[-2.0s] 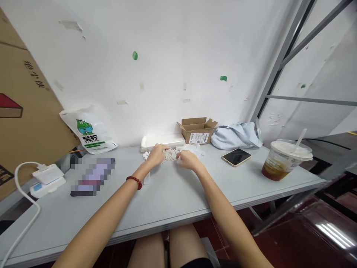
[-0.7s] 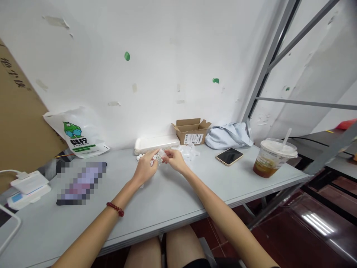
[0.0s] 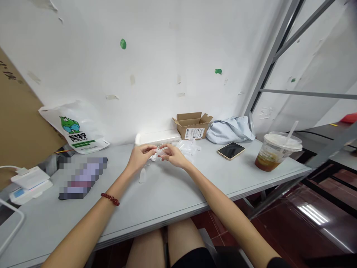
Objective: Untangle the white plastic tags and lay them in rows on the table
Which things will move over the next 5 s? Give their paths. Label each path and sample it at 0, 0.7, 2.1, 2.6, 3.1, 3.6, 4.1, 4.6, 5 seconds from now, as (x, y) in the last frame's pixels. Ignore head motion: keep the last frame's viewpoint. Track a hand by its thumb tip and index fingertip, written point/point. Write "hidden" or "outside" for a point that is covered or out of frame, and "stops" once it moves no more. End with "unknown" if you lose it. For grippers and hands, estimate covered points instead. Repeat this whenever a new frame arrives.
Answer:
translucent white plastic tag: (158, 152) (159, 152) (158, 153) (157, 153) (156, 153) (157, 154) (155, 155) (155, 159) (150, 172)
left hand: (157, 150)/(157, 149) (158, 151)/(158, 149) (155, 154)/(156, 151) (156, 153)/(155, 154) (157, 153)/(157, 155) (156, 152)/(157, 155) (151, 157)/(155, 152) (161, 164)/(160, 155) (152, 178)/(150, 167)
right hand: (161, 157)/(159, 150) (159, 157)/(158, 152) (159, 157)/(157, 152) (159, 158)/(155, 151) (156, 158)/(155, 151) (154, 159)/(155, 151) (155, 156)/(155, 153) (154, 157)/(157, 156) (150, 170)/(152, 172)

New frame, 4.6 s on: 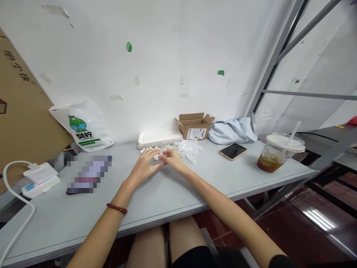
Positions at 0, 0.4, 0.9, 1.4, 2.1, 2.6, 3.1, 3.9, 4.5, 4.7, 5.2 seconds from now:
translucent white plastic tag: (158, 157) (153, 170) (151, 171) stops
translucent white plastic tag: hidden hidden hidden hidden hidden hidden hidden (173, 147) (165, 146) stops
left hand: (164, 163)/(163, 153) (155, 175)/(153, 165) (150, 179)/(150, 165) (148, 180)/(148, 167) (148, 181)/(147, 167) (147, 166)/(146, 157) (160, 155)/(165, 155) (161, 152)/(167, 145) (160, 150)/(165, 140) (162, 150)/(167, 141) (164, 150)/(167, 145)
right hand: (157, 156)/(160, 155) (153, 169)/(154, 170) (156, 174)/(152, 170) (154, 179)/(152, 170) (154, 179)/(152, 169) (164, 152)/(163, 155) (181, 153)/(177, 152) (176, 149)/(175, 145) (167, 148)/(167, 144) (168, 148)/(168, 144) (168, 149)/(165, 142)

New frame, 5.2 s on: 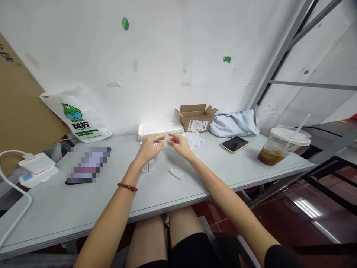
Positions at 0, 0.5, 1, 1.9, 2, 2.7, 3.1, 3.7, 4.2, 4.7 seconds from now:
translucent white plastic tag: (167, 139) (177, 131) (165, 138) (165, 140) (166, 141) (164, 141) (164, 141) (167, 142) (166, 147) (159, 161)
left hand: (164, 142)/(168, 137) (181, 164)/(185, 162) (164, 141)/(163, 132) (165, 142)/(163, 139) (166, 142)/(163, 140) (163, 139)/(163, 139) (163, 140)/(163, 140) (166, 145)/(168, 138) (169, 152)/(170, 144) (160, 168)/(160, 157)
right hand: (169, 141)/(166, 134) (177, 132)/(175, 125) (168, 141)/(164, 136) (168, 143)/(163, 137) (168, 142)/(163, 137) (166, 143)/(164, 138) (165, 143)/(164, 137) (166, 140)/(166, 141) (165, 146)/(167, 149) (159, 160)/(162, 164)

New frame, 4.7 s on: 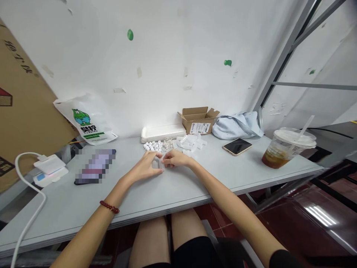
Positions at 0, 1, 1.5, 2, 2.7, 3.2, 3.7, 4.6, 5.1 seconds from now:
left hand: (163, 169)/(163, 159) (153, 173)/(152, 157) (154, 174)/(153, 159) (154, 174)/(153, 159) (154, 163)/(150, 159) (163, 152)/(169, 153) (158, 144)/(162, 138) (165, 147)/(171, 140) (163, 147)/(171, 137)
right hand: (161, 162)/(165, 166) (161, 165)/(161, 162) (160, 165)/(160, 161) (161, 165)/(161, 160) (174, 156)/(176, 155) (185, 154)/(186, 150) (180, 151)/(179, 149) (168, 144)/(170, 141) (169, 145)/(170, 140)

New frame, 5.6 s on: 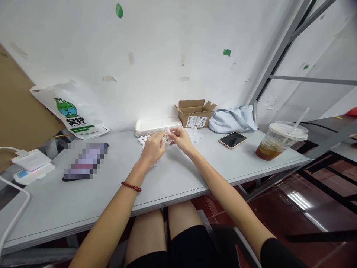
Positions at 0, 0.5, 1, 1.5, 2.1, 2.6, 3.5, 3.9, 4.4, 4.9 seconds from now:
translucent white plastic tag: (168, 134) (164, 139) (161, 156) stops
left hand: (161, 140)/(168, 132) (169, 143)/(170, 135) (161, 162)/(162, 151) (159, 165)/(162, 153) (157, 151)/(159, 148) (160, 146)/(161, 143) (160, 139)/(160, 140) (157, 138)/(158, 139) (160, 139)/(161, 141) (164, 135)/(164, 137)
right hand: (166, 133)/(169, 132) (164, 135)/(166, 135) (163, 155)/(164, 156) (163, 158)/(164, 160) (170, 142)/(169, 144) (184, 138)/(182, 138) (171, 142)/(172, 140) (170, 142)/(171, 140) (169, 143)/(170, 141) (168, 139)/(167, 134)

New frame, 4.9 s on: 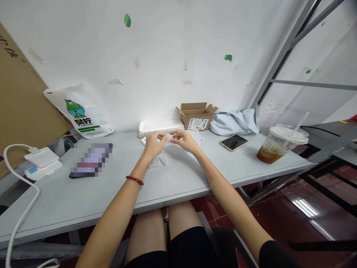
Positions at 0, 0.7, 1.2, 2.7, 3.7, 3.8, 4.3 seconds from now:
translucent white plastic tag: (168, 137) (169, 137) (171, 136) (167, 154) (167, 157) stops
left hand: (166, 137)/(166, 138) (169, 136)/(168, 136) (175, 142)/(171, 131) (164, 157)/(161, 151) (168, 164)/(165, 153) (168, 164)/(165, 154) (168, 165)/(168, 154)
right hand: (170, 140)/(169, 135) (170, 139)/(167, 136) (172, 135)/(169, 135) (167, 160)/(165, 150) (168, 167)/(167, 154) stops

